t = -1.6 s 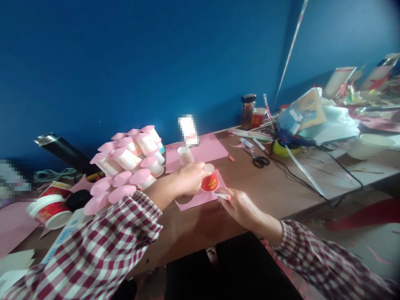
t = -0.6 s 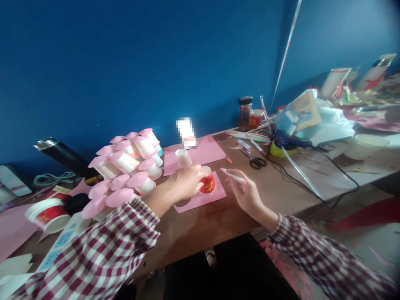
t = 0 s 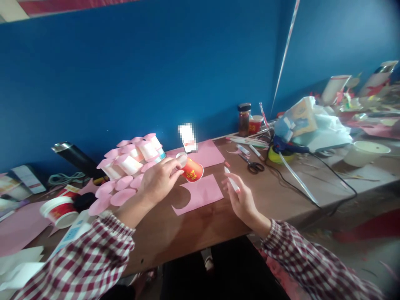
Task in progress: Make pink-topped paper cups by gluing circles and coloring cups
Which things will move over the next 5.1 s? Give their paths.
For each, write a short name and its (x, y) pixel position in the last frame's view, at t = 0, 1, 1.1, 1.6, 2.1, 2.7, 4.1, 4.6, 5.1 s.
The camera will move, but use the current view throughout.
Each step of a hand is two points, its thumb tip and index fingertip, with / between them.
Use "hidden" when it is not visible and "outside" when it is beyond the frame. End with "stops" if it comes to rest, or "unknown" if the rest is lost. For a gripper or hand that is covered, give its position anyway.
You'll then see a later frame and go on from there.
red paper cup: (192, 170) (237, 178) (240, 174) (236, 163) (241, 160) stops
white marker pen: (232, 181) (253, 168) (255, 163) (243, 151) (220, 160) (223, 163) (200, 164) (201, 159) (192, 170)
coral pen cap: (227, 164) (227, 164) (227, 164) (227, 164) hidden hidden (191, 176) (185, 171) (182, 172)
left hand: (182, 170)/(179, 170) (218, 182)/(221, 176) (206, 179)/(207, 179) (187, 184)/(189, 183) (185, 186)/(188, 185) (184, 188)/(187, 184) (191, 175)/(190, 168) (182, 170)/(184, 166) (176, 169)/(181, 170)
right hand: (229, 184)/(225, 175) (239, 181)/(246, 168) (241, 175)/(248, 162) (241, 168)/(234, 157) (224, 165)/(223, 164) (227, 166)/(225, 165) (190, 173)/(196, 173) (203, 162)/(203, 167) (198, 171)/(195, 170)

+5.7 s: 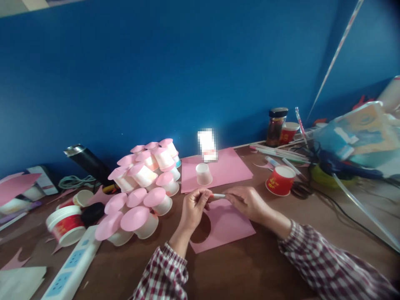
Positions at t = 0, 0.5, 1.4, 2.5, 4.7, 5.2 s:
white marker pen: (220, 196) (221, 198) (223, 190) (253, 169) stops
coral pen cap: (211, 196) (211, 199) (214, 189) (267, 172) stops
pink paper piece: (227, 223) (227, 223) (227, 223) (227, 223) hidden (216, 186)
left hand: (209, 192)/(212, 194) (209, 191)/(213, 195) (207, 190)/(209, 188) (208, 204)/(206, 205) unknown
right hand: (227, 196)/(223, 199) (226, 198)/(221, 201) (229, 187)/(231, 196) (231, 185)/(228, 178) (301, 186)/(297, 184) (313, 187)/(308, 184)

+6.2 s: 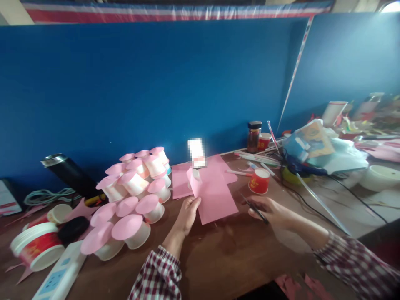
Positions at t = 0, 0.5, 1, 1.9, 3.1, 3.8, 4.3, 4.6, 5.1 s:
pink paper piece: (214, 197) (222, 209) (224, 215) (214, 196) (211, 198) (216, 203) (218, 205) (217, 205) (221, 209)
black-handled scissors: (255, 209) (251, 211) (247, 212) (238, 212) (238, 212) (241, 213) (242, 213) (242, 214) (244, 216)
left hand: (201, 197)/(204, 204) (210, 204)/(208, 212) (212, 206)/(214, 214) (215, 201)/(213, 197) (211, 199)/(211, 198) (215, 202)/(217, 202) (218, 203)/(218, 203) (216, 203)/(217, 204) (221, 207)/(221, 206)
right hand: (247, 211)/(244, 208) (245, 216)/(247, 219) unknown

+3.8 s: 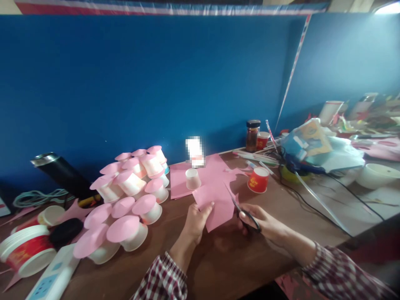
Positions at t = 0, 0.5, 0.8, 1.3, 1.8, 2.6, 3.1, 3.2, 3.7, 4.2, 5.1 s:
pink paper piece: (216, 203) (217, 204) (217, 204) (220, 209) (220, 212) (193, 187) (197, 189) stops
black-handled scissors: (241, 212) (242, 212) (242, 213) (244, 215) (246, 218) (217, 205) (220, 204) stops
left hand: (214, 201)/(216, 201) (217, 203)/(217, 202) (216, 202)/(216, 203) (220, 206)/(220, 206) (220, 207)/(220, 207) (200, 193)/(200, 191) (203, 195)/(205, 195) (204, 196)/(205, 195) (203, 196)/(204, 195) (202, 195)/(203, 195) (200, 194)/(201, 192)
right hand: (238, 214)/(238, 222) (239, 217)/(241, 223) (240, 220)/(238, 224) (242, 221)/(243, 228) (243, 225)/(246, 230) (209, 207)/(208, 204) (213, 207)/(214, 206) (213, 207)/(214, 207) (214, 205)/(216, 207) (214, 205)/(216, 207) (215, 207)/(218, 210)

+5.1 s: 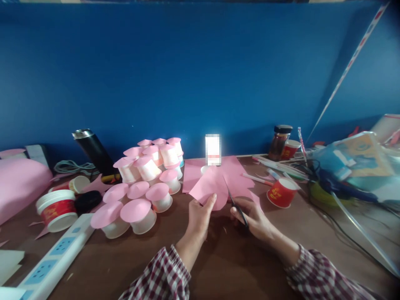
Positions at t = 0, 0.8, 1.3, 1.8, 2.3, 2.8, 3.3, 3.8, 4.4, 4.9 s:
right hand: (230, 210)/(232, 215) (231, 210)/(225, 204) (231, 210)/(226, 205) (231, 211)/(228, 211) (231, 211)/(230, 212) (231, 212)/(228, 212) (231, 211)/(228, 211) (231, 211)/(225, 205) stops

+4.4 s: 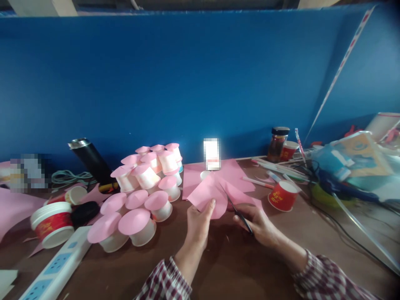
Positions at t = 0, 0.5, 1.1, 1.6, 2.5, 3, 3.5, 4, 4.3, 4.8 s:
pink paper piece: (209, 194) (209, 194) (211, 197) (218, 199) (214, 194) stops
left hand: (215, 198)/(213, 195) (214, 198)/(212, 195) (217, 200)/(216, 199) (215, 198)/(223, 197) (219, 200)/(218, 201) stops
right hand: (232, 218)/(226, 211) (231, 218)/(225, 212) (236, 215)/(231, 217) (237, 212)/(236, 216) (233, 214)/(229, 213) (232, 214)/(231, 217) stops

